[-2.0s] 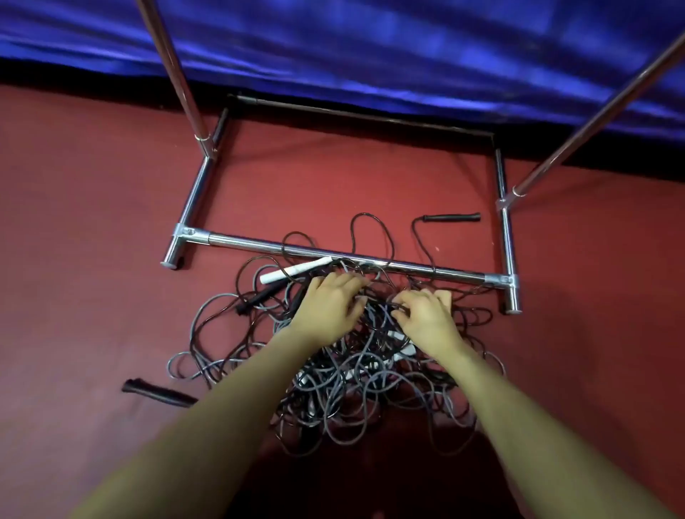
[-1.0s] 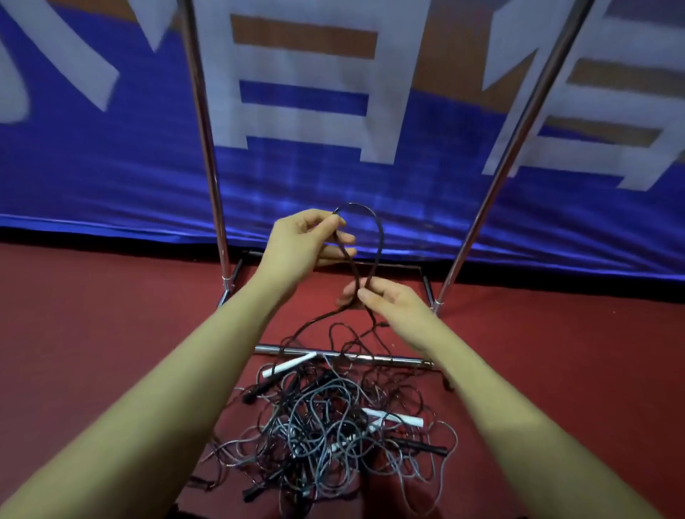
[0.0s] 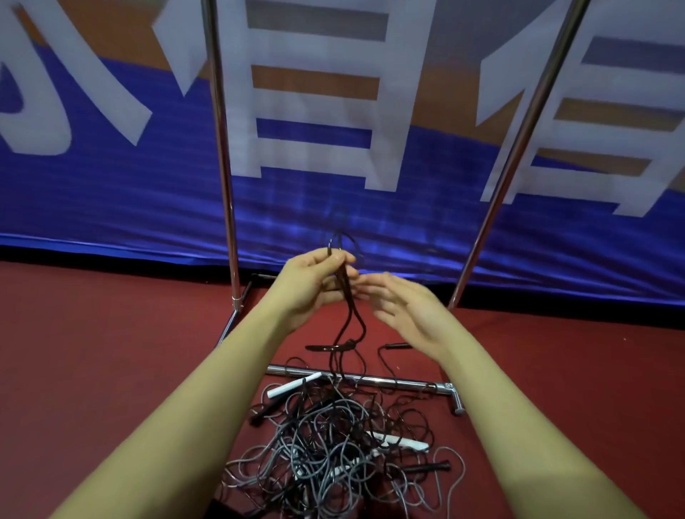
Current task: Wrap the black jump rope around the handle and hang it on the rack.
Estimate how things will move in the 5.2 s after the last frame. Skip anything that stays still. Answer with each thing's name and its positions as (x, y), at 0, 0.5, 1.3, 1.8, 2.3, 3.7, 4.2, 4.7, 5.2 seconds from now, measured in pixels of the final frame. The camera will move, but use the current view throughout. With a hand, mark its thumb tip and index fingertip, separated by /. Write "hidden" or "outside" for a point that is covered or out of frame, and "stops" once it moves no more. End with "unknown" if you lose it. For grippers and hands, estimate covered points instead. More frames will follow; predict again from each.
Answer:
black jump rope: (346, 294) (343, 293) (370, 295) (374, 289) (333, 291) (322, 287) (361, 295) (378, 290) (337, 285)
left hand: (343, 255)/(353, 259) (315, 238)/(334, 250) (342, 304)/(361, 288) (369, 305)/(375, 305) (321, 239)/(328, 233) (324, 231)/(333, 227) (307, 235)/(334, 246) (373, 285)/(382, 284) (318, 229)/(321, 229)
right hand: (377, 275)/(359, 277) (358, 278)/(350, 277) (413, 238)/(408, 234) (426, 236)/(417, 234) (347, 288)/(324, 301) (346, 281)/(319, 287) (361, 273)/(352, 275) (422, 237)/(411, 231) (341, 297)/(326, 304)

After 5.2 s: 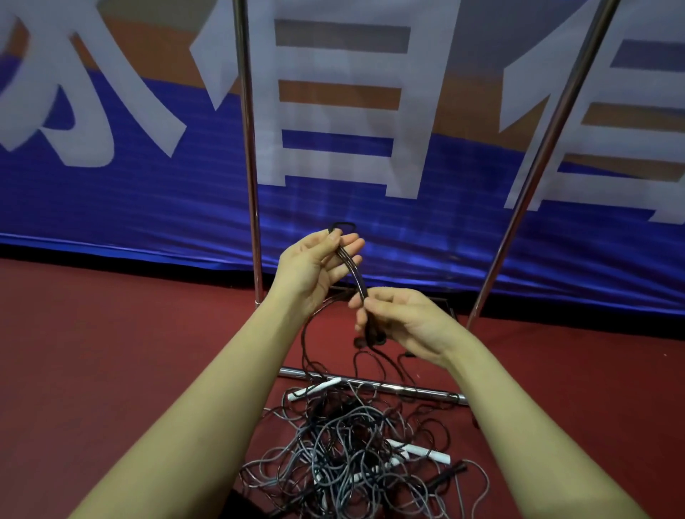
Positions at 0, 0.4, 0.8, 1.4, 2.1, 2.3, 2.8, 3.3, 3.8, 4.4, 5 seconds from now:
black jump rope: (359, 289) (396, 308) (415, 299) (386, 307) (411, 296) (413, 297) (404, 299) (345, 280) (369, 296) (349, 277) (376, 300)
left hand: (341, 234)/(344, 234) (351, 249)/(371, 262) (407, 304)/(408, 299) (343, 237)/(345, 237) (389, 280)/(388, 286) (415, 311)/(411, 313) (408, 308)/(409, 308) (356, 262)/(355, 267) (387, 290)/(399, 293) (353, 238)/(359, 236) (390, 298)/(406, 298)
right hand: (363, 300)/(348, 307) (400, 262)/(393, 260) (436, 245)/(428, 242) (380, 293)/(367, 301) (434, 249)/(431, 242) (428, 248)/(423, 241) (427, 245)/(410, 243) (393, 275)/(384, 273) (437, 244)/(437, 241) (382, 284)/(362, 291) (431, 255)/(440, 253)

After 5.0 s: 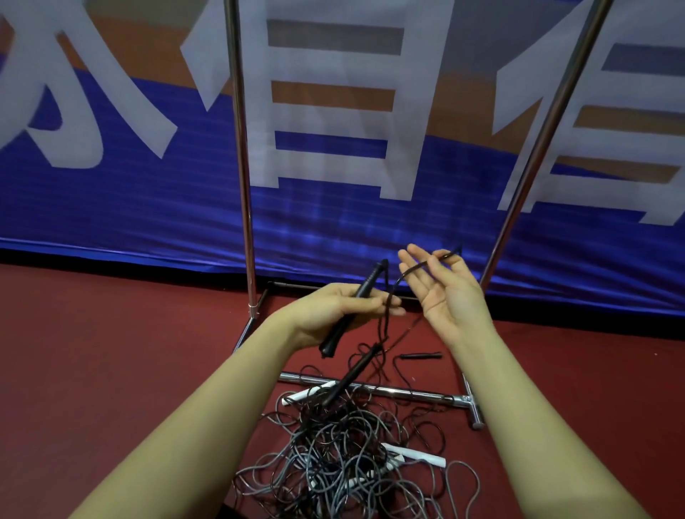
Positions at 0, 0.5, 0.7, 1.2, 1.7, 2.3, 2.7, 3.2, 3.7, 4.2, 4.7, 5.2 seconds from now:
black jump rope: (369, 305) (347, 301) (339, 300) (361, 311) (350, 304) (352, 300) (354, 304) (351, 306) (337, 279) (332, 275) stops
left hand: (384, 302)/(399, 302) (356, 248)/(361, 243) (339, 242)/(349, 239) (376, 300)/(380, 310) (367, 284)/(359, 306) (370, 282)/(362, 305) (383, 288)/(377, 305) (384, 281)/(386, 298) (347, 229)/(346, 258) (337, 236)/(344, 250) (316, 231)/(324, 242) (323, 225)/(324, 256)
right hand: (424, 258)/(433, 256) (381, 291)/(369, 291) (368, 296)/(359, 298) (416, 264)/(402, 256) (401, 265)/(394, 262) (399, 266)/(381, 269) (394, 270)/(394, 270) (393, 271)/(387, 266) (378, 279)/(364, 282) (368, 282)/(364, 294) (362, 278)/(370, 304) (360, 285)/(358, 300)

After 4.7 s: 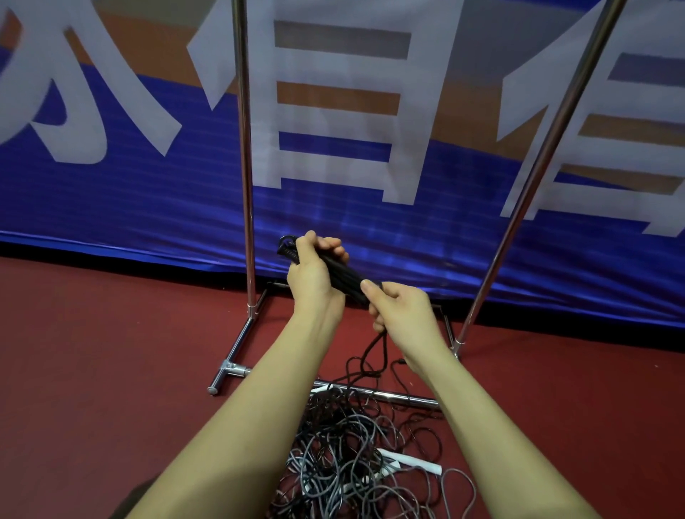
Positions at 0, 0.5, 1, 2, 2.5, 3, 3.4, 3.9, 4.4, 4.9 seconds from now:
black jump rope: (334, 274) (331, 278) (333, 271) (334, 279) (344, 282) (356, 277) (362, 297) (358, 304) (335, 296) (334, 293)
left hand: (318, 233)/(325, 244) (324, 227)/(325, 258) (325, 215)/(329, 244) (289, 231)/(309, 259) (308, 242)/(320, 259) (325, 238)/(334, 238) (367, 258)/(351, 296) (366, 271)/(338, 297) (328, 267)/(315, 286) (332, 258)/(304, 300)
right hand: (363, 282)/(370, 308) (360, 289)/(358, 303) (366, 280)/(360, 293) (386, 258)/(360, 289) (389, 254)/(378, 297) (407, 255)/(391, 293) (401, 264)/(390, 294) (397, 264)/(377, 294) (362, 308)/(359, 278) (366, 299)/(361, 283)

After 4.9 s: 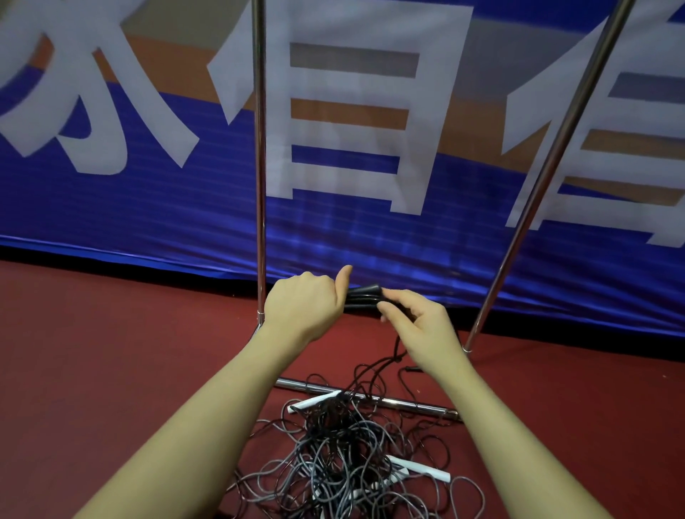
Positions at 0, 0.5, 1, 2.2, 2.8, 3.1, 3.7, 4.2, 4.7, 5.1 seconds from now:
black jump rope: (349, 299) (355, 315) (335, 284) (362, 289) (336, 292) (341, 315) (367, 317) (357, 276) (347, 309) (367, 329)
left hand: (347, 266)/(320, 305) (356, 274)/(326, 309) (312, 257)/(310, 271) (343, 247)/(334, 291) (314, 266)/(308, 290) (329, 282)/(315, 307) (359, 271)/(339, 305) (329, 254)/(334, 287) (334, 279)/(321, 303) (364, 292)/(338, 324)
right hand: (379, 305)/(374, 290) (392, 287)/(398, 302) (378, 308)/(369, 328) (398, 276)/(382, 297) (361, 306)/(356, 342) (377, 286)/(383, 318) (400, 280)/(405, 314) (378, 291)/(362, 328) (359, 321)/(367, 345) (391, 288)/(404, 318)

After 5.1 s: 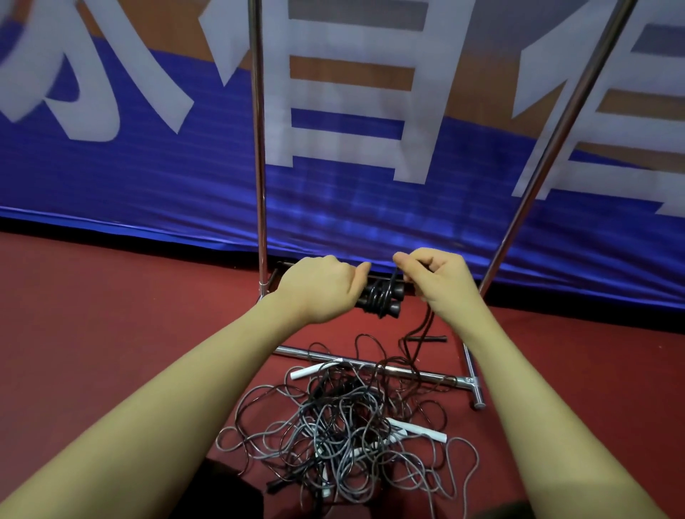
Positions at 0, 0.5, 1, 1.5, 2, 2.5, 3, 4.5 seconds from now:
black jump rope: (369, 293) (377, 246) (355, 242) (352, 284) (372, 316) (364, 246) (349, 250) (363, 285)
left hand: (366, 257)/(340, 289) (359, 215)/(348, 256) (322, 228)/(326, 246) (338, 256)/(326, 265) (372, 280)/(344, 305) (347, 241)/(350, 254) (321, 235)/(321, 250) (355, 237)/(327, 264)
right hand: (393, 252)/(407, 282) (408, 239)/(397, 269) (365, 272)/(354, 304) (354, 289)/(363, 313) (373, 273)/(394, 285) (391, 250)/(385, 284) (352, 283)/(346, 312) (374, 264)/(369, 285)

